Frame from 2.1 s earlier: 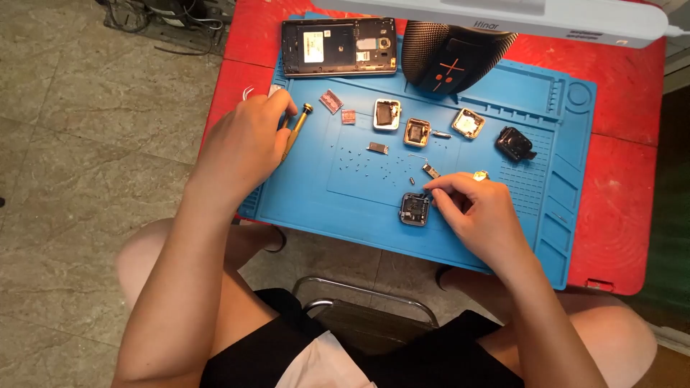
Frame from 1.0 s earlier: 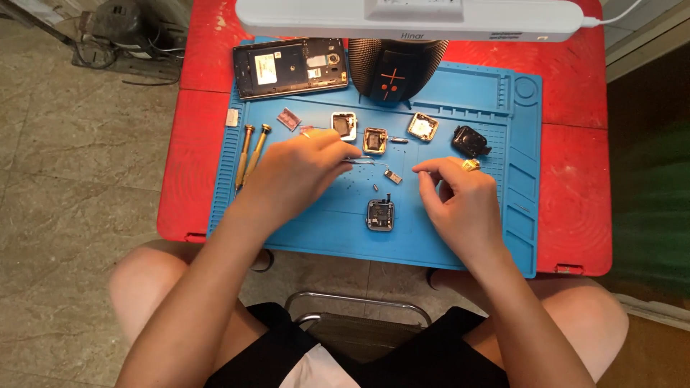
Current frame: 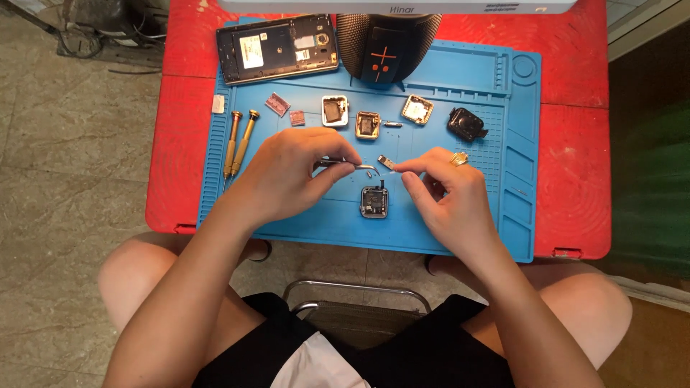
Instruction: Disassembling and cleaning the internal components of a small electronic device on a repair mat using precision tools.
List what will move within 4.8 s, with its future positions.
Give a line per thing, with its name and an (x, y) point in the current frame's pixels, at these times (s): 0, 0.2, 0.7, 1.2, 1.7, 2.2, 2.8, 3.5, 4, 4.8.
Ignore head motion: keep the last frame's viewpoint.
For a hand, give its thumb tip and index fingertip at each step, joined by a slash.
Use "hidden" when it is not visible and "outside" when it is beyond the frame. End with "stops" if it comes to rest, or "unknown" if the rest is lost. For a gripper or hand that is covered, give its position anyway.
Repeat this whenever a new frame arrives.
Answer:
silver curved tweezers: (334, 163) (330, 174) (331, 181) (328, 186) (334, 193) (339, 195) (341, 198) (342, 197) (348, 205) (351, 208)
left hand: (351, 164)/(352, 165) (349, 174)/(351, 177) (347, 184)/(349, 185) (343, 189)/(343, 193) (345, 195)/(342, 201) (348, 196)/(343, 202) (346, 201)/(344, 206) (344, 197)/(341, 204) (344, 198)/(336, 208) (347, 198)/(336, 208)
right hand: (408, 170)/(396, 171) (399, 184)/(392, 192) (392, 195)/(389, 209) (392, 196)/(393, 207) (390, 212)/(385, 204) (387, 212)/(381, 214) stops

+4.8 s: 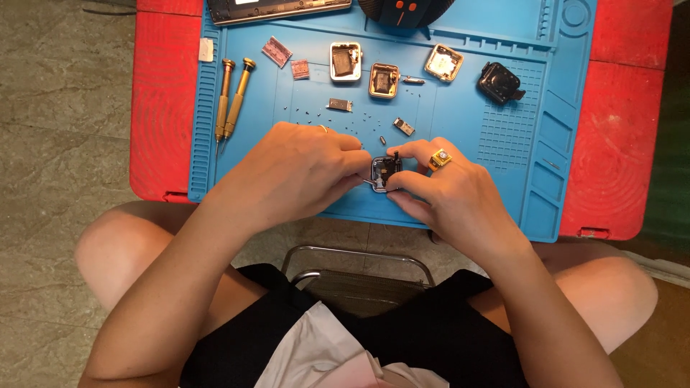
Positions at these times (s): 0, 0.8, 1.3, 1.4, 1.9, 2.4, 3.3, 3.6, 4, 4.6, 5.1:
silver curved tweezers: (361, 179) (365, 180) (365, 181) (367, 181) (352, 168) (297, 107) (170, 84) stops
brass screwdriver with copper-red neck: (222, 102) (222, 102) (222, 102) (222, 102) (222, 102) (222, 102) (222, 102) (224, 75) (186, 29) (262, 50) (317, 69)
left hand: (357, 167)/(344, 179) (358, 166)/(345, 178) (358, 171)/(349, 181) (357, 170)/(348, 180) (350, 163)/(341, 169) (309, 112)/(311, 109) (222, 90)/(212, 91) (222, 77)/(210, 85) (194, 31)/(185, 30) (270, 49)/(267, 12) (339, 79)/(309, 12)

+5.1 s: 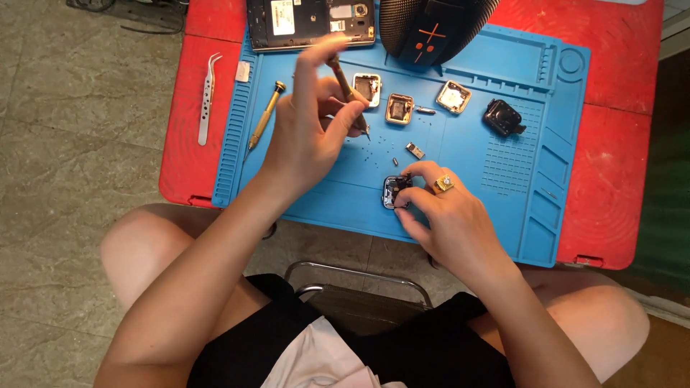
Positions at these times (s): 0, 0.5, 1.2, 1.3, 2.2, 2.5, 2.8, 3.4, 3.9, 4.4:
brass screwdriver with copper-red neck: (349, 95) (365, 102) (386, 151) (388, 152) (391, 154) (391, 155) (391, 156) hidden hidden hidden
left hand: (364, 104)/(345, 47) (371, 114)/(363, 68) (389, 156)/(375, 112) (391, 156)/(378, 113) (393, 162)/(381, 119) (393, 164)/(382, 120) (393, 165)/(382, 120) (390, 200)/(400, 194) (392, 200)/(405, 204) (391, 198)/(412, 205)
right hand: (400, 212)/(403, 209) (397, 209)/(404, 210) (393, 203)/(401, 203) (394, 204)/(399, 203) (400, 199)/(403, 205) (399, 198)/(402, 204) (392, 210)/(405, 206) (403, 209)/(410, 208) (406, 198)/(415, 207) (407, 198)/(419, 212)

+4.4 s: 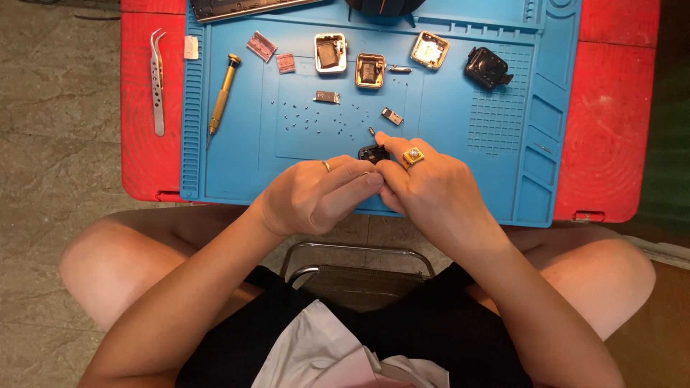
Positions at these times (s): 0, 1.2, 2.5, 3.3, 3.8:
left hand: (363, 171)/(382, 177) (352, 140)/(328, 96) (342, 128)/(310, 86) (347, 150)/(319, 107) (342, 149)/(310, 101)
right hand: (386, 169)/(399, 183) (380, 179)/(388, 178) (379, 175)/(383, 173) (383, 172)/(386, 178) (381, 173)/(385, 179)

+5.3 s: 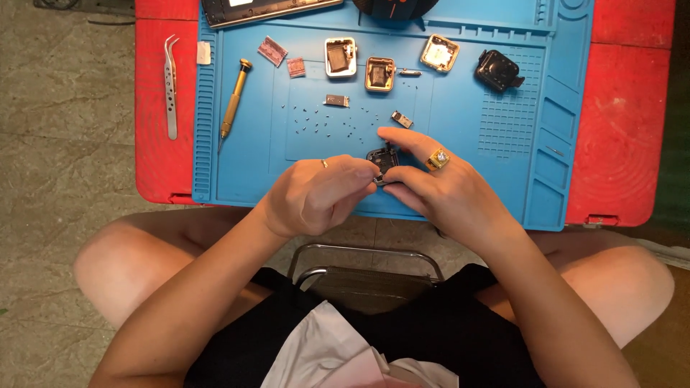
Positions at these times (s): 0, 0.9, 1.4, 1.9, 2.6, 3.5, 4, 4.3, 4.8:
left hand: (368, 176)/(367, 174) (370, 177)/(377, 187) (368, 175)/(380, 187) (365, 171)/(388, 185) (370, 168)/(366, 151) (360, 156)/(342, 118) (360, 156)/(345, 123) (357, 157)/(342, 124) (366, 176)/(372, 179)

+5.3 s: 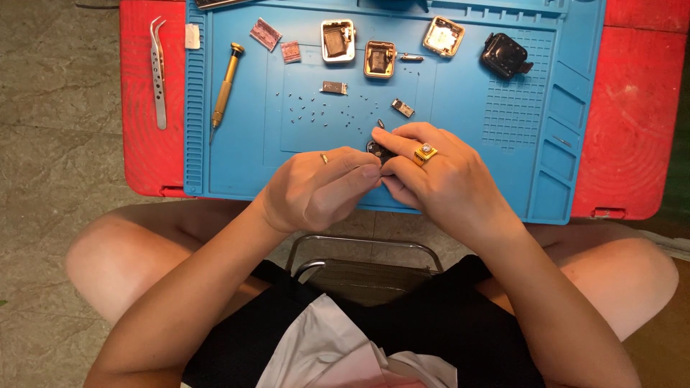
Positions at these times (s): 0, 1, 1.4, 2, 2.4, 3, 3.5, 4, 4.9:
brass screwdriver with copper-red neck: hidden hidden hidden hidden (321, 103) (318, 107) hidden hidden (365, 142)
left hand: (365, 165)/(374, 172) (362, 160)/(387, 169) (376, 168)/(401, 186) (374, 164)/(382, 156) (327, 95)/(306, 37) (320, 106)/(300, 60) (372, 164)/(366, 148) (375, 170)/(377, 160) (366, 149)/(368, 122)

